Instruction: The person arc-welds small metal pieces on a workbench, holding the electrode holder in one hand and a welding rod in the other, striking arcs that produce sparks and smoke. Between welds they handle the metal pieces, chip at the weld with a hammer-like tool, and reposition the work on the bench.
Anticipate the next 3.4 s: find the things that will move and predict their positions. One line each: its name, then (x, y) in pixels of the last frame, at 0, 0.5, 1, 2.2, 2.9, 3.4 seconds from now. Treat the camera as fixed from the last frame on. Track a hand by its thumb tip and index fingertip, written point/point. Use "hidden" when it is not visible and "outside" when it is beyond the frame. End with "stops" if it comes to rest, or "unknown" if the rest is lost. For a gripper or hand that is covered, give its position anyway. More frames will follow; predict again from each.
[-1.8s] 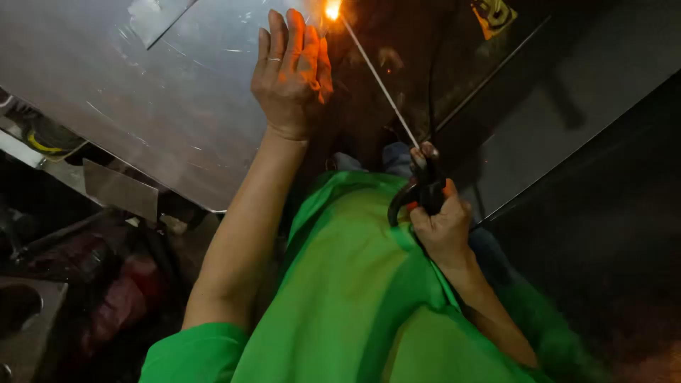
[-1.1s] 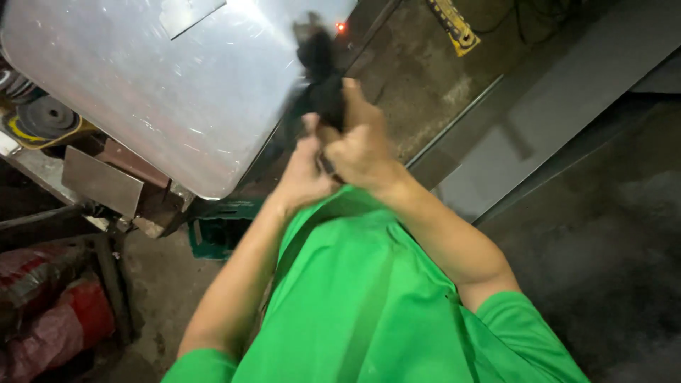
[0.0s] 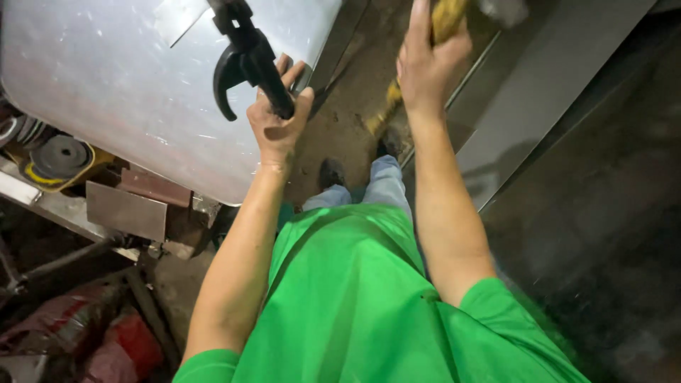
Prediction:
black electrode holder with welding rod: (249, 55) (253, 60) (255, 74) (263, 76) (270, 94) (278, 103)
yellow-handled hammer: (436, 37) (368, 46) (399, 32) (368, 30) (378, 15) outside
left hand: (310, 92)/(297, 63) (299, 98)/(287, 69) (301, 96)/(290, 73) (300, 96)/(287, 75) (301, 105)/(289, 90) (306, 107)/(292, 93)
right hand: (410, 12)/(409, 36) (368, 17)/(374, 25) (375, 32)/(383, 42) (364, 31)/(373, 47) (370, 15)/(381, 16) unknown

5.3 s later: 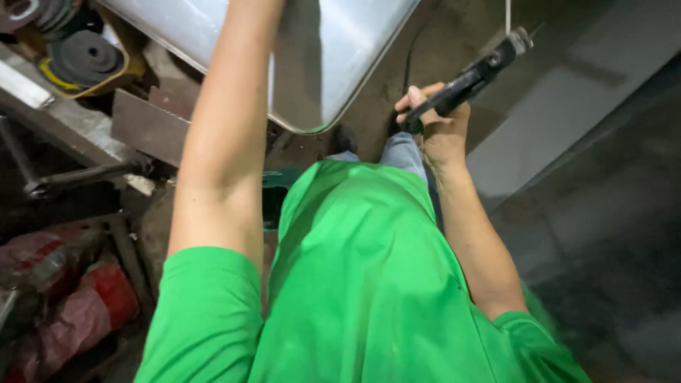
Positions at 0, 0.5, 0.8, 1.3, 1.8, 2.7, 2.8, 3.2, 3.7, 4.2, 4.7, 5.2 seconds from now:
black electrode holder with welding rod: (470, 81) (468, 73) (467, 76) (469, 73) (460, 72) (449, 79) (447, 81) (441, 78) (425, 75) (434, 89) (410, 91) (434, 85)
small notched sheet-metal piece: hidden hidden hidden (387, 86) (399, 78) (376, 90) (376, 89) (372, 88) (368, 84) (384, 105) (383, 101) (381, 97)
right hand: (415, 91)/(413, 97) (422, 74)/(416, 73) (422, 80)/(418, 73) (417, 92)/(423, 88) (418, 93)/(426, 84) (401, 93)/(409, 87) (398, 95)/(405, 90) (396, 95)/(403, 92) (395, 102)/(404, 101) (399, 109)/(406, 106) (391, 113)/(406, 112) (399, 104)/(404, 99)

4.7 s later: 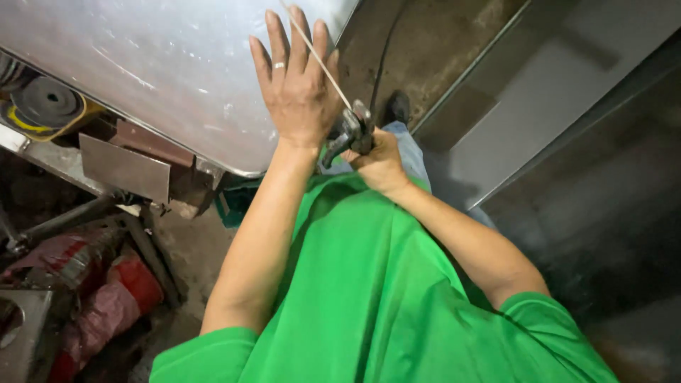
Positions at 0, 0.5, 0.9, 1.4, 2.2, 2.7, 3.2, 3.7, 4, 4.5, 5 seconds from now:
black electrode holder with welding rod: (355, 132) (374, 125) (358, 137) (344, 139) (307, 106) (297, 127) (274, 145) (275, 146) (287, 144) (288, 77) (332, 63)
small notched sheet-metal piece: (327, 152) (325, 149) (319, 157) (328, 166) (259, 137) (248, 150) (228, 152) (229, 148) (239, 144) (232, 79) hidden
left hand: (334, 57)/(320, 24) (342, 41)/(312, 0) (330, 39)/outside (326, 41)/(314, 10) (143, 171)/(166, 184) unknown
right hand: (342, 156)/(356, 152) (344, 151)/(348, 145) (337, 158)/(345, 149) (329, 160)/(336, 154) (293, 139)/(295, 132) (291, 150)/(283, 142) (275, 163)/(267, 147) (276, 165)/(268, 147) (280, 161)/(277, 142) (280, 106)/(283, 107) (294, 66)/(297, 71)

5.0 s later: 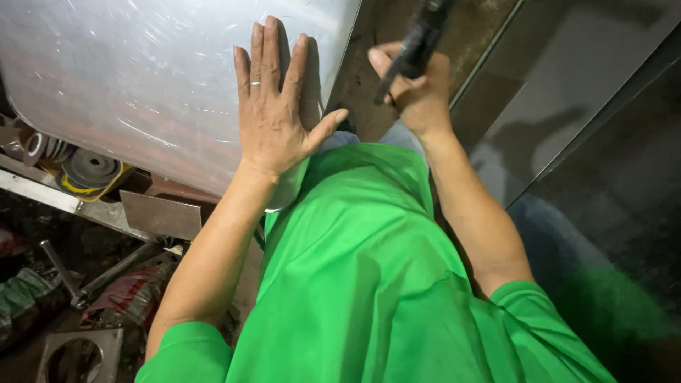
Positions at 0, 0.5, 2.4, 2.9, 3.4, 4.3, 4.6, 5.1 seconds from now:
black electrode holder with welding rod: (418, 45) (326, 76) (335, 108) (318, 75) (286, 45) (272, 51) stops
small notched sheet-metal piece: hidden hidden (180, 91) hidden hidden (221, 214) (226, 197) (230, 204)
left hand: (347, 113)/(304, 37) (316, 64)/(292, 22) (115, 115)/(140, 117) unknown
right hand: (374, 58)/(376, 63) (343, 102)/(347, 27) (304, 121)/(309, 124) (296, 110)/(308, 114) (283, 89)/(301, 97) (270, 99)/(288, 102) stops

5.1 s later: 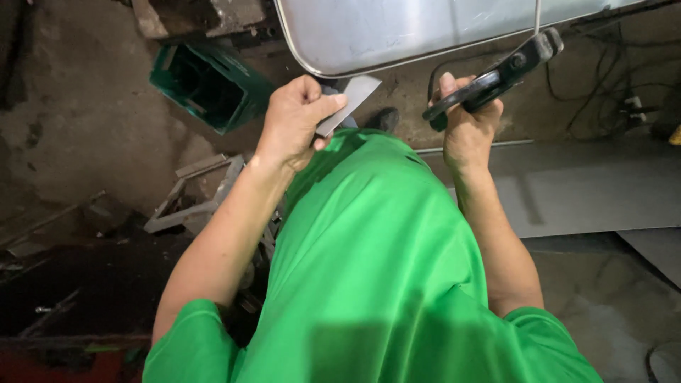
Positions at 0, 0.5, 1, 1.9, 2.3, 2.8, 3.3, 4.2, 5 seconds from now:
black electrode holder with welding rod: (502, 77) (482, 80) (456, 77) (437, 67) (401, 83) (401, 108) (380, 103) (354, 93) (349, 108)
small notched sheet-metal piece: (349, 103) (344, 84) (351, 88) (394, 103) (383, 118) (366, 81) (339, 83) (325, 81) (321, 78)
left hand: (341, 97)/(314, 105) (332, 85)/(322, 84) (352, 85)/(324, 103) (367, 109)/(341, 104) (355, 107)/(328, 100) (349, 100)/(324, 87) (338, 28)/outside outside (370, 79)/(383, 81)
right hand: (447, 79)/(445, 96) (439, 78)/(441, 95) (416, 86)/(416, 87) (402, 99)/(398, 90) (382, 110)/(388, 108) (376, 84)/(385, 96) (366, 83)/(370, 84) (336, 72)/(340, 74) (331, 82)/(341, 75)

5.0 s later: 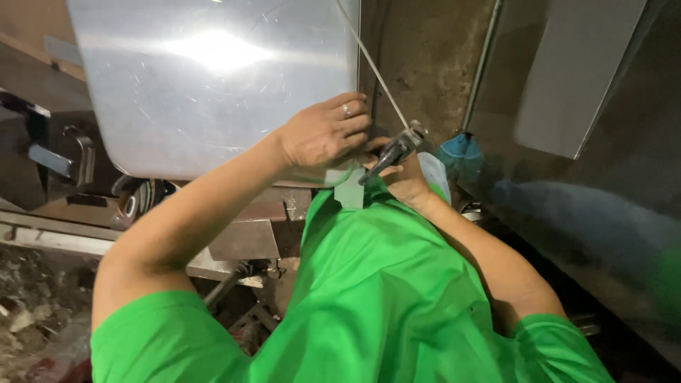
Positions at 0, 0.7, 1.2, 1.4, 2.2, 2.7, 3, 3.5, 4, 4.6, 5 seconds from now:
black electrode holder with welding rod: (397, 150) (400, 162) (395, 167) (390, 169) (536, 110) (486, 24) (438, 62) (360, 55) (356, 62) (462, 85) (512, 143)
small notched sheet-metal piece: (348, 186) (347, 191) (344, 192) (344, 196) (350, 199) (350, 202) (350, 202) (354, 205) hidden hidden hidden
left hand: (352, 149)/(358, 135) (373, 151)/(361, 143) (371, 158)/(354, 148) (366, 158)/(353, 149) (376, 164)/(371, 157) (387, 167)/(369, 159) (388, 169)/(366, 156) (392, 173)/(368, 161) (386, 171)/(368, 160) (378, 171)/(384, 161) (391, 169)/(373, 163)
right hand: (367, 165)/(366, 152) (361, 165)/(362, 158) (358, 170)/(364, 167) (359, 173)/(367, 170) (490, 141)/(497, 124) (462, 70)/(466, 40) (429, 95)/(428, 89) (357, 82)/(374, 74) (358, 86)/(368, 71) (461, 114)/(462, 55) (500, 176)/(521, 151)

